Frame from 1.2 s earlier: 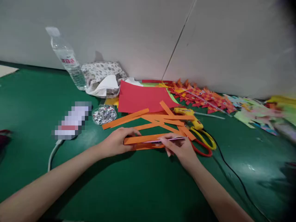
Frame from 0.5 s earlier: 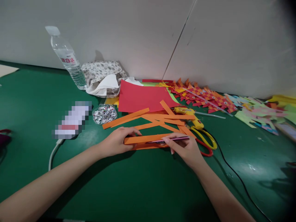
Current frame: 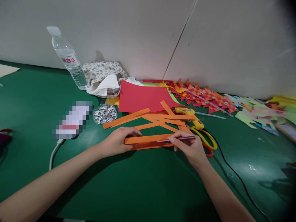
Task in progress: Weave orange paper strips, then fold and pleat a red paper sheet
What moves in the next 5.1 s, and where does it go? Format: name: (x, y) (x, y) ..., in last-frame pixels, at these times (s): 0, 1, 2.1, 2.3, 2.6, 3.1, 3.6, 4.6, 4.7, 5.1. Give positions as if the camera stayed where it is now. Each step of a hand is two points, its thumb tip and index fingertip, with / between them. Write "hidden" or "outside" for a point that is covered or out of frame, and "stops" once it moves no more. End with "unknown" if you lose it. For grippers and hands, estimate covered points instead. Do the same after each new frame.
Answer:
thin pink metal craft tool: (176, 139) (163, 142) (174, 139) (164, 142) (164, 142) (175, 140) (164, 142) (174, 140) (175, 140) (176, 142)
right hand: (170, 138)/(169, 142) (159, 142)/(158, 145) (168, 138)/(167, 141) (159, 143)/(157, 145) (159, 142)/(158, 145) (168, 139)/(168, 143) (159, 142)/(157, 144) (167, 139)/(167, 144) (168, 139)/(168, 144) (169, 140)/(170, 146)

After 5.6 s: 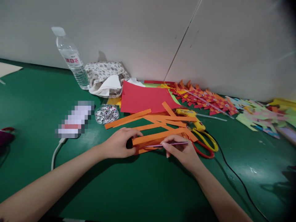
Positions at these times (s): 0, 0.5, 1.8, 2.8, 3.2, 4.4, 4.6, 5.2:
folded orange paper strip bundle: (158, 139) (159, 141) (158, 142) (158, 142) (158, 142) (146, 112) (154, 120) (154, 136)
thin pink metal craft tool: (167, 145) (162, 146) (182, 141) (172, 142) (164, 145) (181, 136) (179, 137) (170, 146)
left hand: (134, 148)/(143, 139) (134, 150)/(144, 140) (134, 151)/(141, 141) (134, 151)/(141, 142) (134, 151)/(142, 142) (131, 125)/(128, 122) (137, 135)/(137, 124) (134, 149)/(142, 135)
right hand: (163, 144)/(162, 146) (159, 145)/(157, 148) (175, 139)/(176, 144) (167, 141)/(167, 145) (159, 145)/(158, 148) (177, 133)/(175, 135) (175, 135)/(173, 137) (166, 145)/(166, 148)

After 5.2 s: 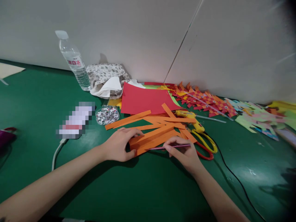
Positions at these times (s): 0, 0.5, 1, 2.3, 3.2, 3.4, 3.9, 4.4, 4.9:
folded orange paper strip bundle: (154, 137) (153, 141) (155, 142) (158, 142) stops
thin pink metal craft tool: (169, 147) (169, 148) (165, 142) (163, 140) (161, 142) (160, 142) (168, 141) stops
left hand: (134, 150)/(142, 136) (129, 154)/(144, 137) (133, 148)/(147, 136) (133, 144)/(147, 142) (134, 148)/(140, 148) (133, 148)/(139, 149) stops
right hand: (165, 146)/(165, 149) (163, 147)/(163, 151) (163, 140)/(160, 143) (161, 135)/(159, 141) (156, 138)/(157, 145) (156, 139)/(157, 145) (163, 137)/(163, 146) (164, 137)/(165, 144) (166, 135)/(168, 142)

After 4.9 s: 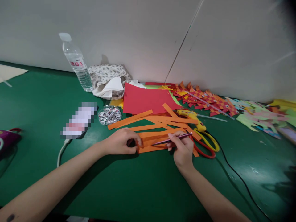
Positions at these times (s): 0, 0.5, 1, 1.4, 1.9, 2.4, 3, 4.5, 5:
thin pink metal craft tool: (173, 139) (171, 140) (172, 140) (171, 140) (162, 144) (165, 143) (163, 143) (167, 142) (167, 141)
left hand: (135, 148)/(140, 147) (135, 148)/(140, 147) (135, 147)/(141, 148) (134, 148)/(140, 147) (136, 148)/(140, 147) (136, 148)/(140, 147) (136, 147)/(134, 144) stops
right hand: (169, 133)/(171, 141) (166, 135)/(167, 143) (168, 135)/(169, 142) (167, 135)/(168, 142) (156, 141)/(157, 146) (160, 140)/(161, 147) (158, 140)/(160, 148) (162, 138)/(163, 146) (163, 137)/(164, 144)

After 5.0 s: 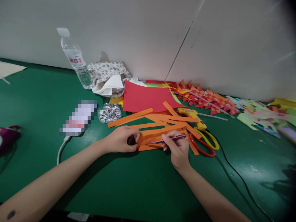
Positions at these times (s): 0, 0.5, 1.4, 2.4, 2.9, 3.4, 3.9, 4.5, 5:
thin pink metal craft tool: (168, 139) (169, 139) (171, 137) (164, 140) (166, 139) (167, 140) (165, 141) stops
left hand: (136, 146)/(135, 142) (136, 146)/(135, 142) (136, 146)/(135, 142) (137, 146)/(135, 142) (136, 146)/(135, 142) (138, 142)/(140, 134) (137, 148)/(143, 134) (137, 148)/(144, 136) (136, 148)/(142, 138)
right hand: (163, 135)/(165, 142) (165, 133)/(166, 141) (166, 132)/(168, 138) (159, 138)/(160, 143) (161, 135)/(162, 142) (162, 135)/(163, 143) (159, 137)/(161, 145) (156, 140)/(159, 147) (158, 139)/(160, 146)

